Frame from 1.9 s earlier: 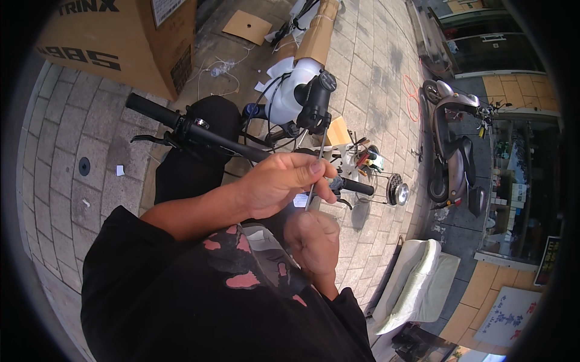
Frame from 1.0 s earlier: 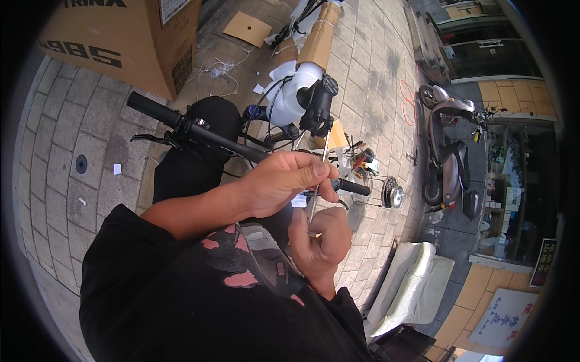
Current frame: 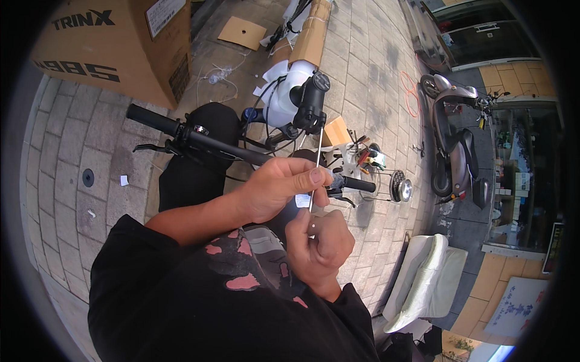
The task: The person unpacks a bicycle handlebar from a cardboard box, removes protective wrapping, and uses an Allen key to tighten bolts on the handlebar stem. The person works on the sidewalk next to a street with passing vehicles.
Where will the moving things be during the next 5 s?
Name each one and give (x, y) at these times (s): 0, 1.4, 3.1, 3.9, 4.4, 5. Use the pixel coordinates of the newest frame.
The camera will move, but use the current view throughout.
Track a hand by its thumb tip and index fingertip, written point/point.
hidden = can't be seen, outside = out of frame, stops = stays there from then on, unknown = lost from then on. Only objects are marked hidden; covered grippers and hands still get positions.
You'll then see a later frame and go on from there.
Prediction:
silver L-shaped Allen key: (316, 174) (314, 170) (316, 180) (314, 168) (301, 180) (285, 182)
left hand: (317, 171)/(326, 183) (320, 149)/(329, 160) (320, 153)/(327, 163) (318, 114)/(334, 139) (321, 131)/(328, 146) (289, 150)/(294, 162)
right hand: (296, 213)/(307, 229) (299, 200)/(304, 209) (325, 173)/(307, 182) (324, 178)/(308, 172) (295, 186)/(300, 198) (282, 188)/(278, 199)

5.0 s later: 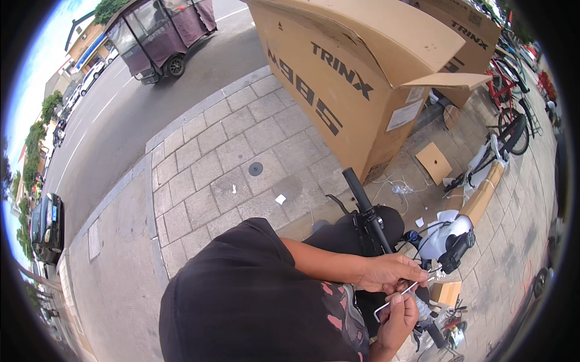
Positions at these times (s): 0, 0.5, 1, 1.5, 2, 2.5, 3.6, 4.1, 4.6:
right hand: (400, 295)/(389, 301) (403, 294)/(391, 287) (398, 295)/(386, 290) (383, 303)/(368, 321) (387, 314)/(368, 302) (378, 298)/(381, 307) (385, 304)/(368, 306) (388, 304)/(369, 313) (380, 295)/(377, 312)

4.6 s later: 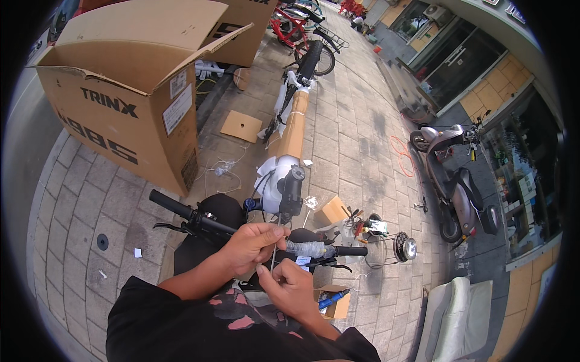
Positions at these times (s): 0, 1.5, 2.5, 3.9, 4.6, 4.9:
left hand: (277, 229)/(288, 233) (275, 229)/(277, 236) (274, 228)/(282, 234) (270, 214)/(280, 220) (275, 220)/(284, 226) (260, 217)/(273, 222)
right hand: (263, 272)/(276, 285) (275, 260)/(267, 261) (278, 257)/(266, 263) (278, 249)/(265, 249) (277, 256)/(272, 261) (287, 245)/(279, 252)

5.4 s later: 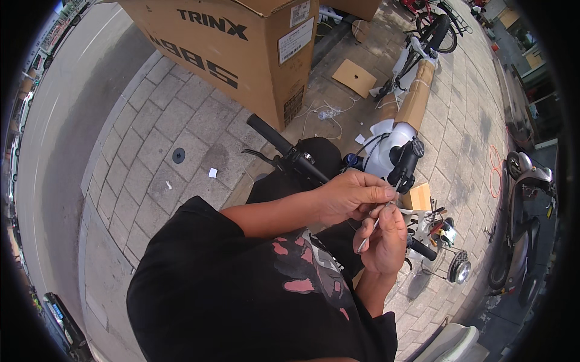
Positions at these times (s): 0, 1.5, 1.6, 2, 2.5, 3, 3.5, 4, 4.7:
silver L-shaped Allen key: (378, 220) (384, 219) (389, 224) (397, 212) (387, 222) (385, 209) (377, 226) stops
left hand: (389, 192)/(394, 201) (398, 201)/(395, 209) (403, 201)/(400, 207) (406, 199)/(404, 207) (399, 196)/(399, 205) (390, 201)/(389, 211) (402, 194)/(395, 203) (389, 194)/(394, 205) (388, 188)/(390, 202)
right hand: (392, 212)/(378, 217) (370, 229)/(376, 208) (379, 232)/(380, 212) (380, 245)/(368, 227) (390, 259)/(373, 249) (353, 241)/(354, 229) (356, 236)/(356, 227) (383, 227)/(367, 229) (381, 225)/(362, 233)

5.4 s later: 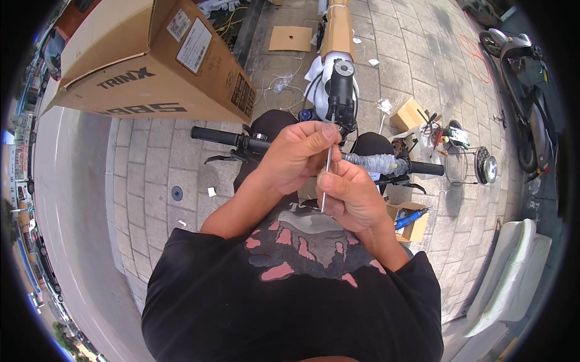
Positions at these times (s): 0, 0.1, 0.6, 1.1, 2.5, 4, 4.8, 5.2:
silver L-shaped Allen key: (327, 172) (325, 172) (327, 168) (327, 175) (330, 175) (342, 174) (349, 178) (342, 179)
left hand: (325, 126)/(338, 138) (324, 126)/(337, 139) (321, 127)/(338, 139) (312, 106)/(338, 121) (331, 141)/(335, 146) (343, 151)/(351, 156) (345, 151)/(355, 155) (347, 153)/(350, 161)
right hand: (328, 174)/(314, 181) (331, 174)/(316, 183) (329, 170)/(315, 186) (330, 192)/(318, 212) (323, 203)/(316, 216) (345, 195)/(343, 214) (333, 206)/(336, 213) (334, 202)/(349, 208)

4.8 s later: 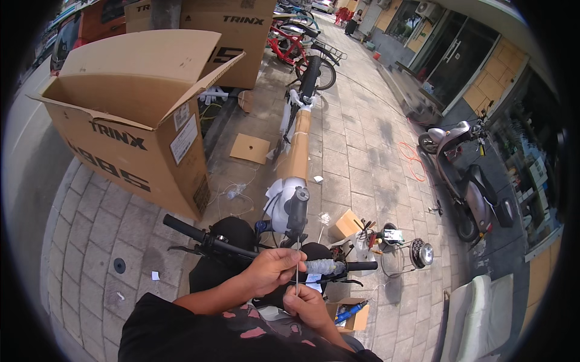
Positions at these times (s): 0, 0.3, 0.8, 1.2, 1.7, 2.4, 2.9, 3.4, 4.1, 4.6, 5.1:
left hand: (294, 255)/(302, 258) (296, 256)/(298, 263) (298, 255)/(303, 260) (296, 254)/(304, 258) (296, 254)/(298, 260) (297, 251)/(299, 257) (293, 247)/(301, 254) (292, 246)/(301, 252) (292, 228)/(298, 235) (289, 229)/(296, 239) (285, 244)/(289, 255)
right hand: (285, 297)/(287, 303) (285, 294)/(298, 298) (286, 297)/(297, 304) (285, 301)/(283, 298) (290, 298)/(283, 292) (294, 284)/(296, 292) (297, 278)/(290, 285) (298, 274)/(286, 280) (298, 260)/(287, 263) (293, 255)/(290, 262) (301, 284)/(296, 277)

